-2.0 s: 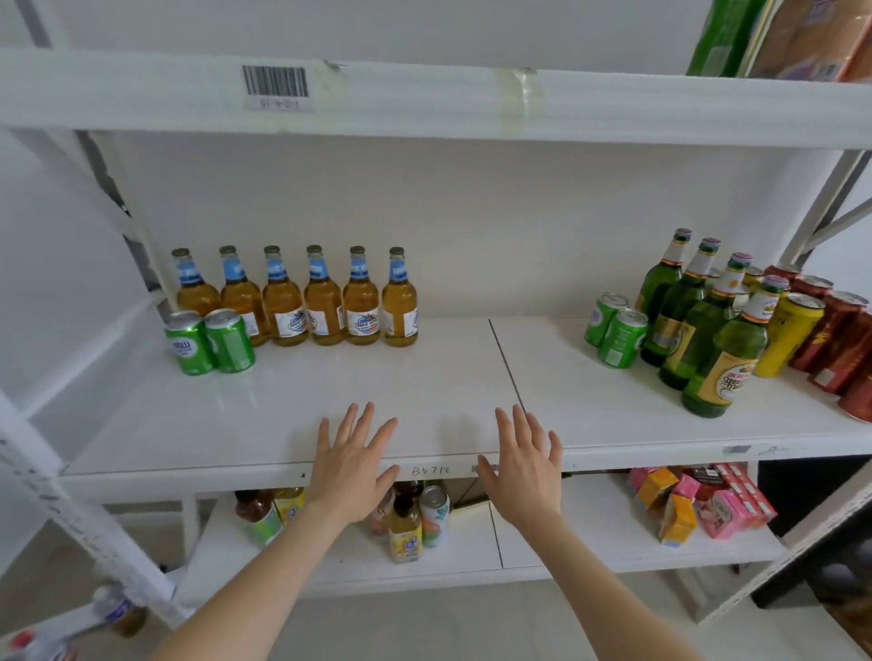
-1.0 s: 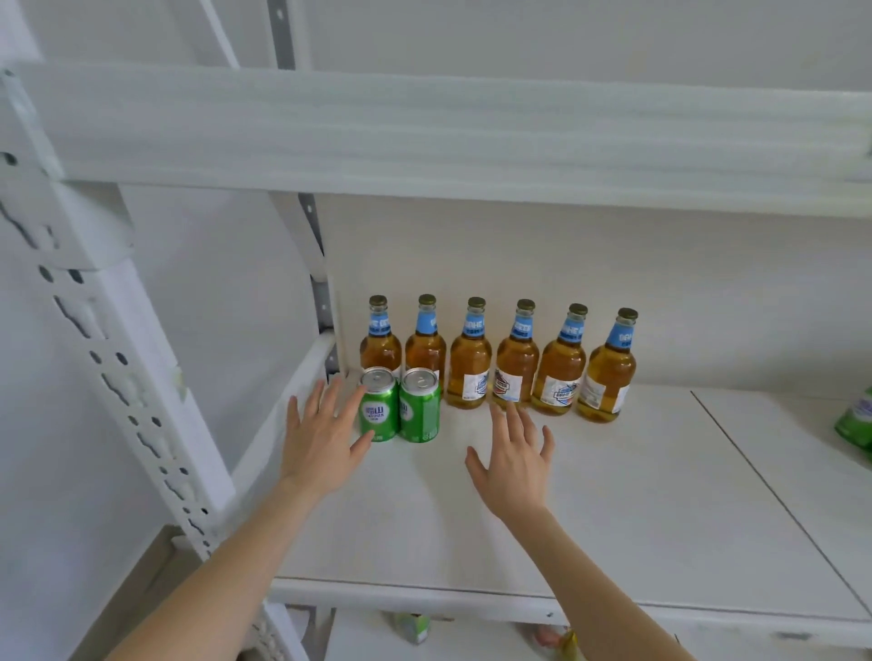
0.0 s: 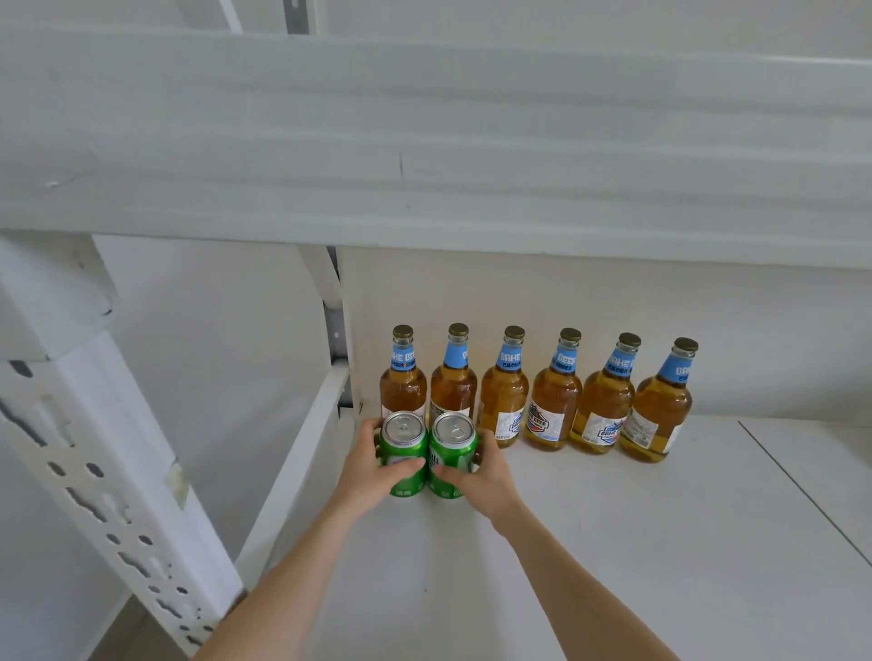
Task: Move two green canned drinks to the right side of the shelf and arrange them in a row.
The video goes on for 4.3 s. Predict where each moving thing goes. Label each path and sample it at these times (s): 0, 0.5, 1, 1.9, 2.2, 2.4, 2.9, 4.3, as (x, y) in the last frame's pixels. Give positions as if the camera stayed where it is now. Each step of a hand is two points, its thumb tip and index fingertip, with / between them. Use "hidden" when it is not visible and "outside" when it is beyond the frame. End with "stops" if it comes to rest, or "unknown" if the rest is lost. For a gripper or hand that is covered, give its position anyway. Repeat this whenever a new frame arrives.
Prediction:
green drink can: (403, 454) (395, 493) (408, 537) outside outside outside outside outside
green drink can: (452, 455) (470, 491) (514, 536) outside outside outside outside outside
left hand: (423, 461)/(395, 421) (412, 481)/(388, 454) (416, 511)/(403, 499) outside/(561, 640) outside outside/(724, 642) outside outside
right hand: (432, 468)/(462, 431) (456, 487)/(476, 464) (508, 521)/(518, 510) outside outside outside outside outside

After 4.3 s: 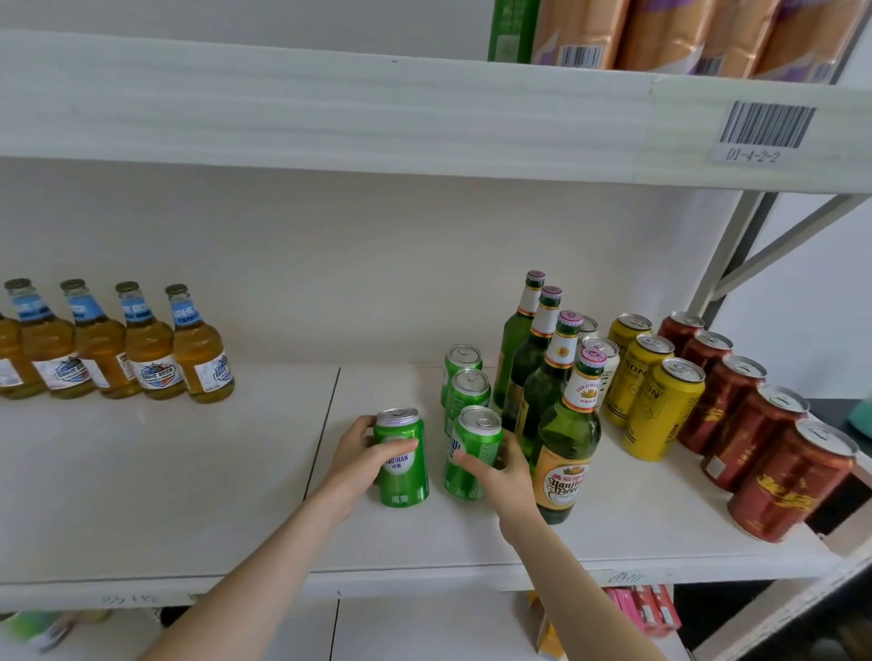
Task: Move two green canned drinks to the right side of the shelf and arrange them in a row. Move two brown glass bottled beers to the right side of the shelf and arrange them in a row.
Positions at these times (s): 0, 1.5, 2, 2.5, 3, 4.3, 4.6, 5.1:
green drink can: (399, 458) (454, 506) (482, 494) (481, 474) stops
green drink can: (473, 452) (474, 430) stops
left hand: (419, 446)/(398, 425) (465, 499)/(457, 470) (491, 505)/(481, 456) (487, 495)/(465, 458) (473, 471)/(461, 458) outside/(158, 627) outside/(50, 636) outside/(7, 507)
right hand: (453, 451)/(485, 425) (448, 551)/(463, 502) (474, 538)/(495, 491) (463, 509)/(486, 469) (466, 519)/(490, 484) outside/(379, 607) outside/(266, 608) (116, 572)/(175, 505)

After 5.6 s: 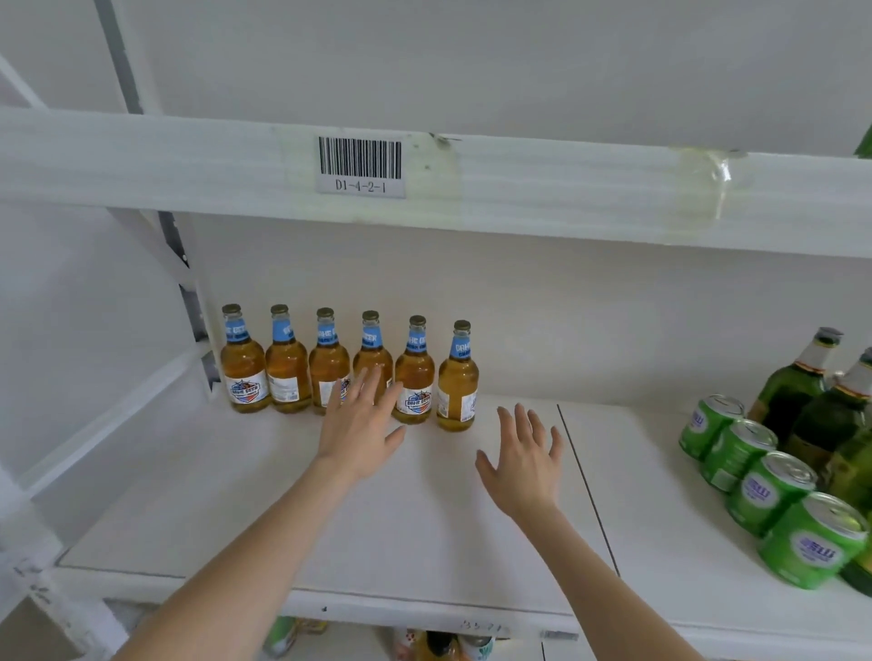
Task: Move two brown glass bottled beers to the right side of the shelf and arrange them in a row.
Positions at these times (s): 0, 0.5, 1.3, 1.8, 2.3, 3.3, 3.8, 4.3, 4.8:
brown beer bottle with blue neck label: (458, 384) (458, 384) (470, 401) (484, 441) (541, 489) (719, 499) (682, 428) (667, 409) (666, 408)
brown beer bottle with blue neck label: (414, 379) (414, 379) (417, 390) (404, 433) (437, 480) (614, 478) (611, 421) (618, 404) (622, 403)
left hand: (406, 421)/(398, 376) (426, 353)/(410, 319) (431, 346)/(427, 349) (414, 365)/(412, 363) (446, 401)/(446, 404) (633, 407)/(624, 408) (627, 369)/(619, 368) (636, 362)/(629, 360) (629, 376)/(621, 366)
right hand: (480, 443)/(505, 402) (450, 386)/(485, 364) (451, 398)/(480, 383) (464, 433)/(484, 422) (521, 484)/(539, 465) (697, 490)/(715, 470) (662, 422)/(683, 408) (647, 409)/(672, 393) (645, 426)/(672, 402)

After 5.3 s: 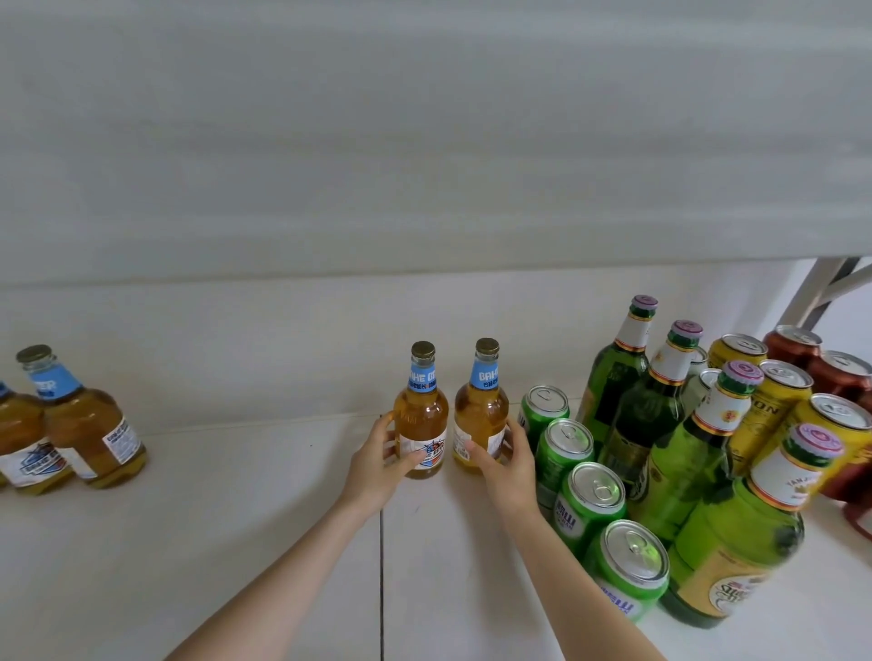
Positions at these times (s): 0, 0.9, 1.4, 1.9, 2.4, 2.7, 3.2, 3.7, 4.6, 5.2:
left hand: (425, 451)/(402, 414) (428, 443)/(412, 410) (376, 490)/(360, 469) (316, 614)/(316, 566) outside outside outside outside outside (21, 396)/(40, 391)
right hand: (464, 443)/(494, 410) (465, 435)/(492, 407) (462, 486)/(505, 439) (455, 621)/(498, 544) outside/(459, 649) outside outside outside (39, 465)/(108, 407) (59, 453)/(109, 421)

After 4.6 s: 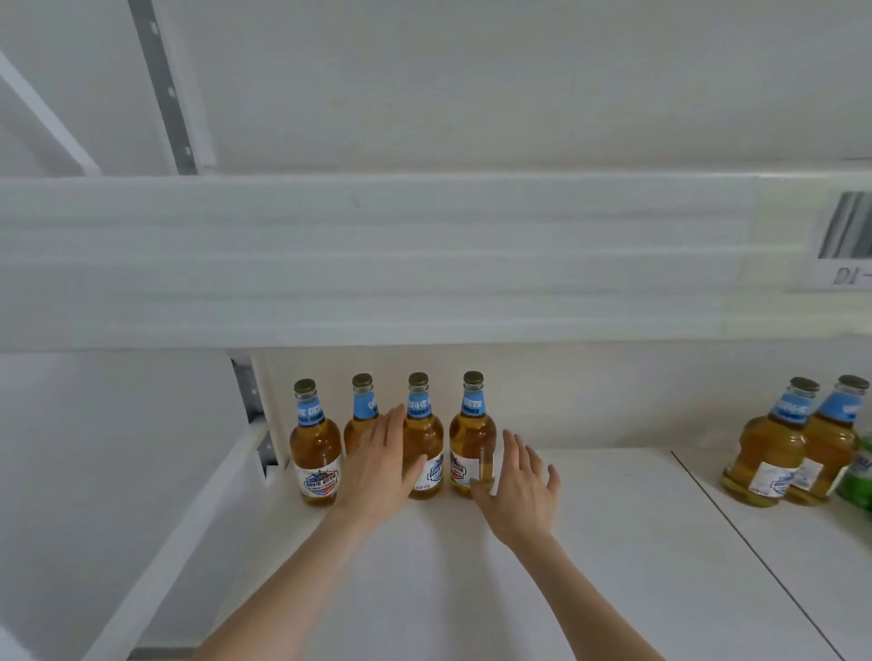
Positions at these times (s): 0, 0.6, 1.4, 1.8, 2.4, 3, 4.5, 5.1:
brown beer bottle with blue neck label: (471, 442) (471, 455) (511, 500) (525, 530) outside outside outside outside
brown beer bottle with blue neck label: (422, 444) (426, 459) (428, 505) (419, 550) outside outside (856, 512) (835, 492)
left hand: (425, 452)/(401, 402) (431, 413)/(429, 410) (434, 442)/(424, 432) (415, 470)/(400, 455) (522, 591)/(497, 574) (764, 571)/(724, 558) (845, 462)/(815, 450) (828, 457)/(792, 434)
right hand: (473, 470)/(511, 425) (454, 463)/(479, 439) (493, 503)/(509, 478) (507, 527)/(523, 502) outside/(680, 648) outside outside (853, 504)/(860, 460)

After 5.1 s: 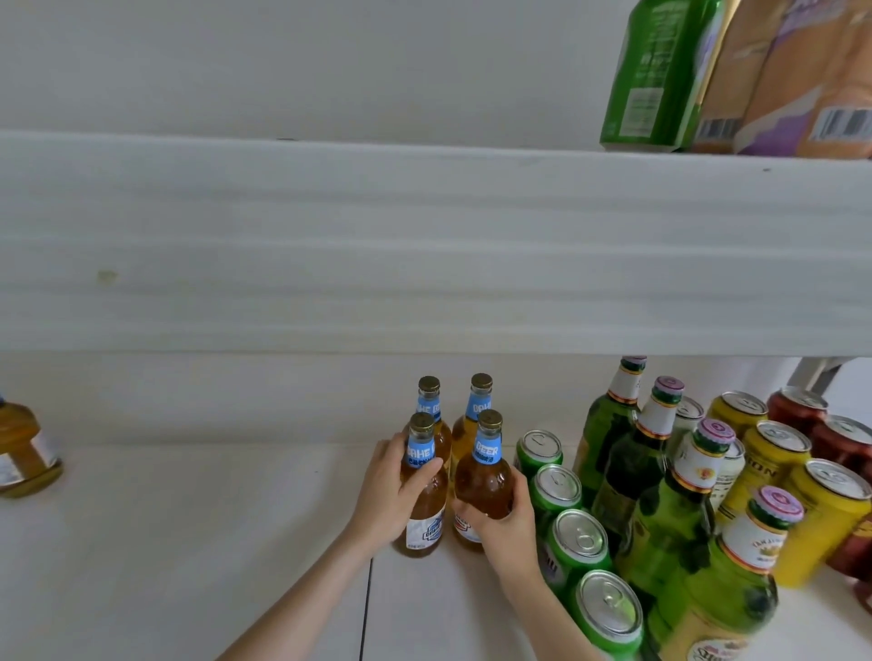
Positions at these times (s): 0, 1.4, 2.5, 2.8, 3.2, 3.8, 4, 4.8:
left hand: (435, 458)/(424, 434) (429, 547)/(405, 504) outside/(306, 605) outside outside outside outside outside
right hand: (452, 506)/(488, 461) (469, 525)/(502, 489) outside/(447, 613) outside outside outside outside outside/(47, 415)

